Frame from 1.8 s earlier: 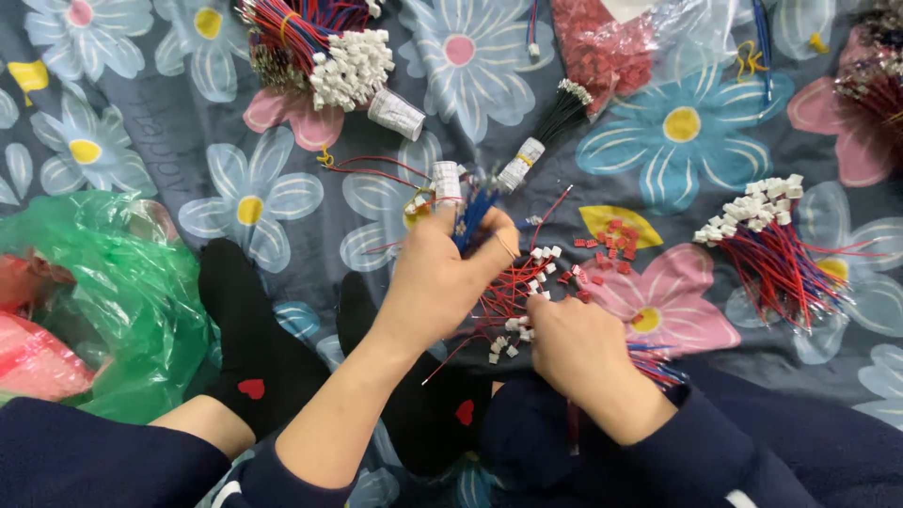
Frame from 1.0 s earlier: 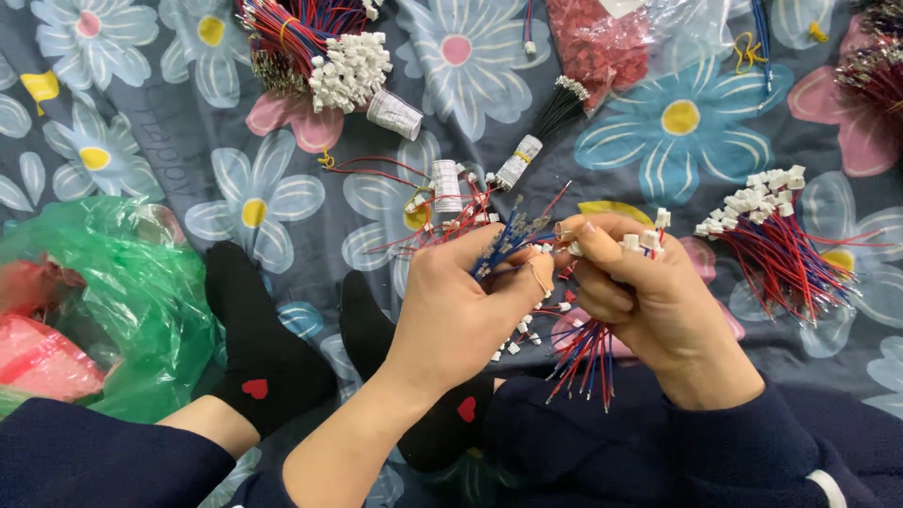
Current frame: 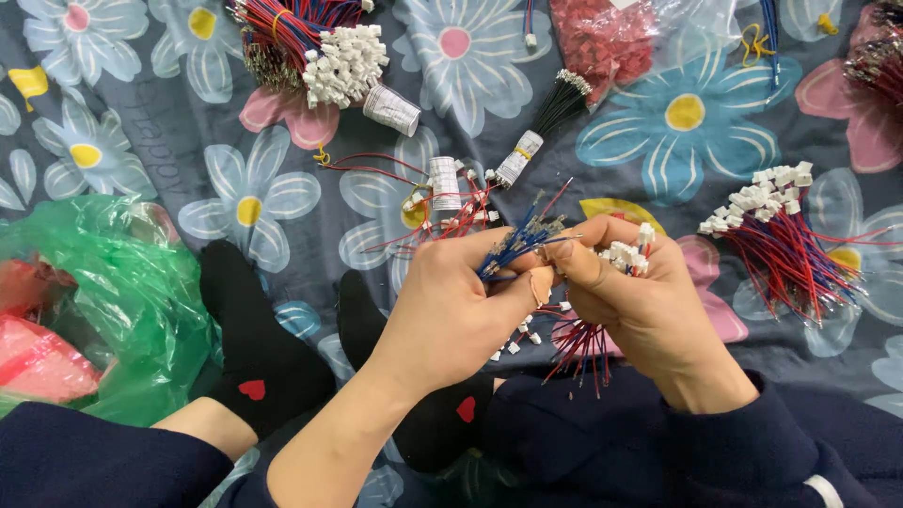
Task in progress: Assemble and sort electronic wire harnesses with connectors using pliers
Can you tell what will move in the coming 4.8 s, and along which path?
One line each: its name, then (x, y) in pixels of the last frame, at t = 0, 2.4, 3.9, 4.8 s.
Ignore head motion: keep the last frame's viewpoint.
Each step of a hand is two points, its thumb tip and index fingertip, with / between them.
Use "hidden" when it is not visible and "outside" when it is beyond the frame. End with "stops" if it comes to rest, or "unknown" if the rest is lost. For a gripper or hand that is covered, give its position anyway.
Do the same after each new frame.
bunch of blue wires with metal terminals: (511, 248) hidden (561, 199) (474, 221)
bunch of red and blue wire harnesses with white connectors: (611, 286) outside (604, 271) (570, 268)
left hand: (539, 275)/(518, 299) (149, 229)/(166, 245) (542, 231)/(653, 151) (508, 223)/(508, 238)
right hand: (566, 250)/(566, 258) (834, 170)/(883, 202) (551, 280)/(547, 304) (566, 280)/(548, 254)

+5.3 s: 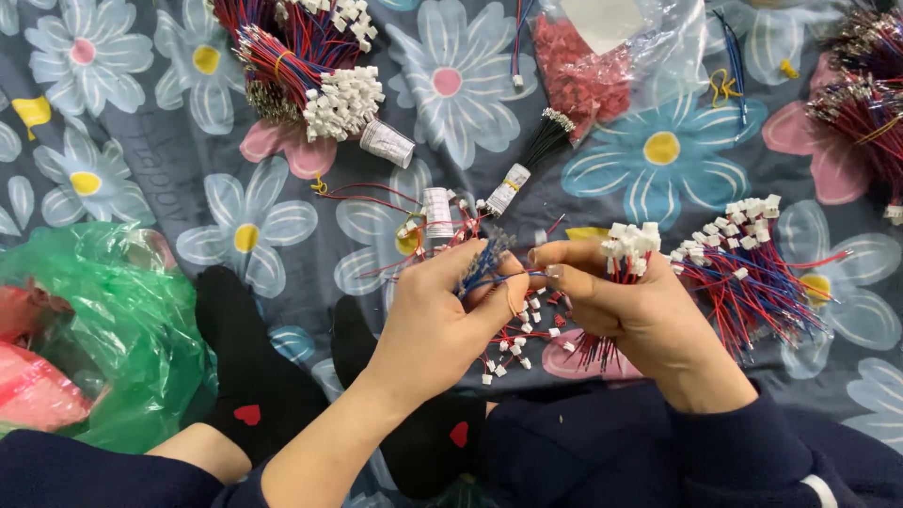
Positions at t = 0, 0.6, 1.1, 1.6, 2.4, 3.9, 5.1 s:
bunch of blue wires with metal terminals: (480, 267) (492, 276) (491, 282) (497, 281) (474, 245) (489, 278) (466, 251)
bunch of red and blue wire harnesses with white connectors: (621, 275) (624, 280) (617, 283) (611, 284) (609, 246) stops
left hand: (534, 281)/(524, 283) (530, 286)/(486, 315) (529, 285)/(492, 317) (534, 287)/(488, 315) (492, 243)/(496, 252) (511, 276)/(516, 264) (540, 258)/(541, 264)
right hand: (555, 275)/(542, 259) (561, 281)/(540, 264) (554, 281)/(542, 272) (552, 285)/(539, 279) (568, 254)/(577, 226) (546, 262)/(530, 256) (551, 254)/(548, 206)

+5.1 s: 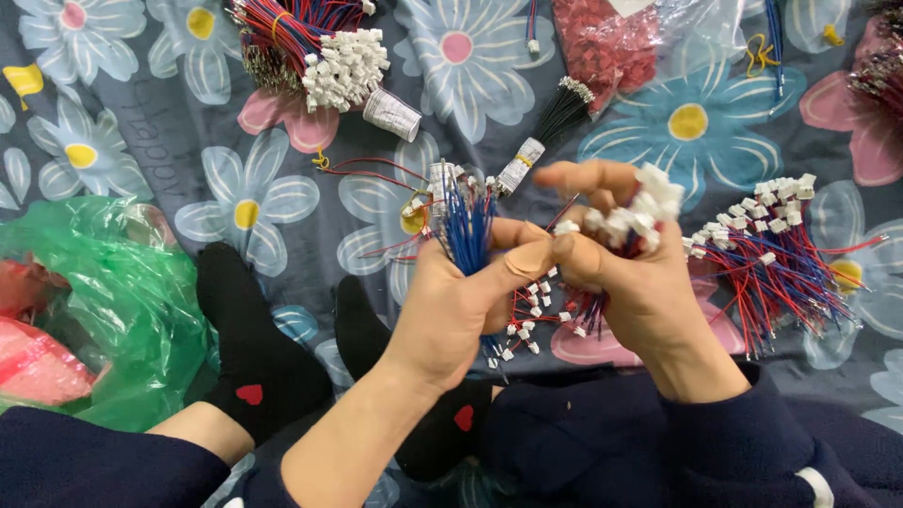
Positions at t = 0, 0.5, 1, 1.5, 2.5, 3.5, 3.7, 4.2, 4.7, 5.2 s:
bunch of blue wires with metal terminals: (466, 237) (435, 205) (469, 228) (468, 233) (520, 276) (517, 267) (511, 263) (497, 258) (502, 230) (463, 222)
bunch of red and blue wire harnesses with white connectors: (626, 237) (606, 220) (559, 249) (576, 260) (621, 255) (618, 260) (616, 259) (615, 267) (670, 231) (556, 275)
left hand: (546, 246)/(546, 252) (457, 195)/(489, 204) (507, 231)/(511, 236) (518, 252)/(510, 258) (538, 288)/(513, 307) (530, 284)/(507, 304) (533, 273)/(500, 304) (533, 267)/(515, 300) (532, 228)/(558, 254) (497, 220)/(503, 232)
right hand: (558, 242)/(556, 188) (573, 232)/(589, 235) (550, 265)/(558, 244) (571, 273)/(573, 267) (566, 235)/(587, 254) (569, 230)/(578, 256) (563, 233)/(572, 260) (561, 240)/(563, 261) (604, 197)/(620, 135) (555, 281)/(544, 273)

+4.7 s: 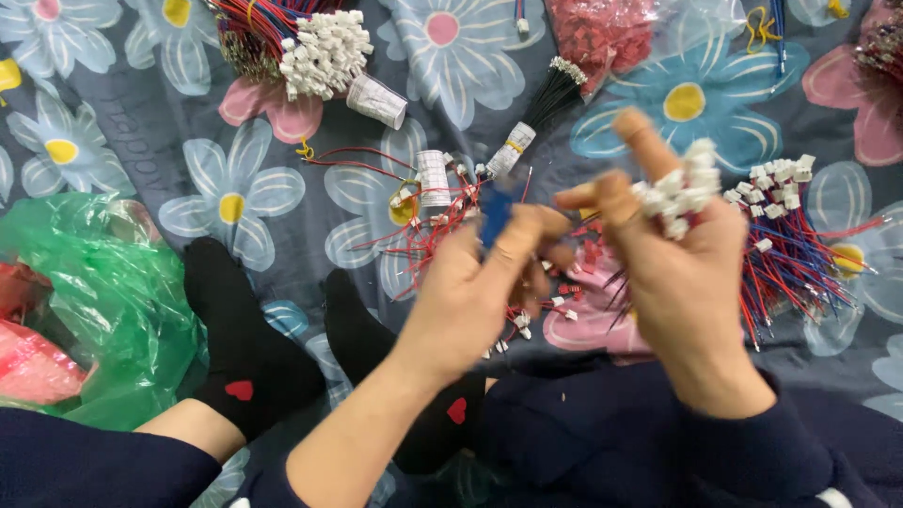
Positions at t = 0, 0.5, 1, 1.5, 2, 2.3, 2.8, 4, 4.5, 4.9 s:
bunch of blue wires with metal terminals: (495, 217) (455, 209) (457, 218) (497, 271) (509, 330) (478, 271) (469, 255) (523, 289) (525, 281) (509, 289)
bunch of red and blue wire harnesses with white connectors: (670, 214) (554, 263) (556, 276) (629, 220) (642, 245) (642, 247) (608, 285) (633, 278) (625, 279) (740, 233)
left hand: (526, 214)/(554, 241) (490, 207)/(497, 220) (513, 230)/(513, 226) (520, 280)/(516, 266) (481, 324)/(516, 302) (482, 285)/(490, 255) (497, 248)/(489, 241) (525, 299)/(527, 283) (529, 296)/(530, 275) (508, 301)/(518, 279)
right hand: (601, 180)/(617, 114) (554, 269)/(542, 261) (546, 283)/(539, 267) (575, 220)/(572, 199) (568, 237)/(562, 250) (569, 251)/(562, 255) (543, 284)/(514, 272) (583, 267)/(581, 282) (577, 268)/(573, 279) (714, 166)/(691, 203)

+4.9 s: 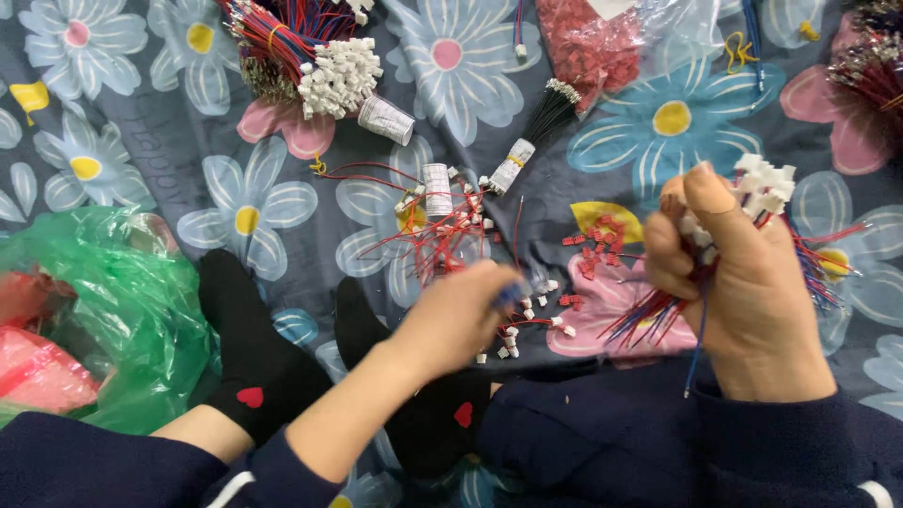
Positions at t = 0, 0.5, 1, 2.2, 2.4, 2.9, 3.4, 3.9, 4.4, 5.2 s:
bunch of blue wires with metal terminals: (508, 295) (493, 277) (516, 274) (518, 270) (516, 269) (501, 285) (477, 271) (486, 254) (492, 259) (500, 264)
bunch of red and blue wire harnesses with white connectors: (720, 233) (629, 261) (635, 280) (634, 276) (633, 278) (712, 238) (692, 237) (632, 270) (636, 279) (631, 279)
left hand: (507, 307)/(516, 286) (497, 306)/(488, 309) (529, 285)/(524, 285) (532, 292)/(516, 289) (530, 287)/(515, 286) (504, 298)/(501, 284) (499, 298)/(495, 297) (499, 272)/(494, 269) (520, 281)/(495, 300) (514, 291)/(481, 303)
right hand: (693, 172)/(674, 207) (572, 254)/(563, 277) (565, 271)/(556, 271) (558, 289)/(567, 223) (558, 281)/(563, 224) (643, 197)/(669, 225) (634, 194)/(603, 221) (553, 255)/(562, 251) (572, 268)/(537, 260) (559, 279)/(531, 277)

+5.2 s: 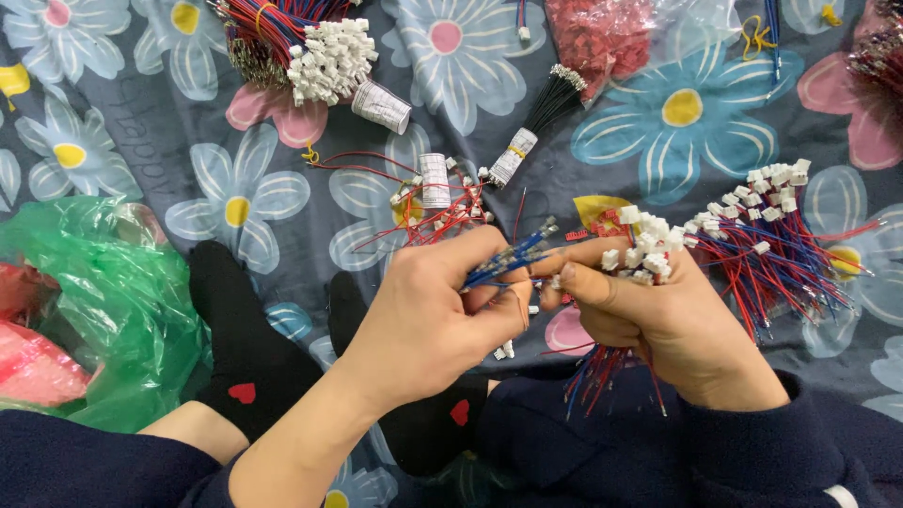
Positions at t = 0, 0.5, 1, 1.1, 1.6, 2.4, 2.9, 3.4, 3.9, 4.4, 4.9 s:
bunch of blue wires with metal terminals: (501, 262) (493, 229) (498, 246) (489, 255) (506, 263) (516, 278) (517, 281) (492, 257) (286, 182) (401, 196) (437, 221)
bunch of red and blue wire harnesses with white connectors: (638, 279) (679, 248) (731, 224) (691, 245) (637, 275) (619, 286) (621, 288) (642, 273) (702, 250) (690, 253) (601, 270)
left hand: (516, 291)/(481, 304) (517, 239)/(536, 243) (515, 261)/(503, 254) (509, 266)/(503, 253) (523, 274)/(522, 271) (526, 288)/(520, 287) (528, 289)/(527, 282) (524, 248)/(535, 254) (297, 157)/(318, 165) (420, 197)/(408, 194) (487, 205)/(487, 223)
right hand: (562, 278)/(533, 275) (641, 211)/(605, 234) (667, 190)/(663, 217) (612, 228)/(612, 222) (572, 269)/(553, 255) (577, 254)/(562, 259) (573, 253)/(543, 253) (587, 234)/(573, 250) (670, 172)/(649, 211) (658, 184)/(643, 196) (528, 252)/(519, 233)

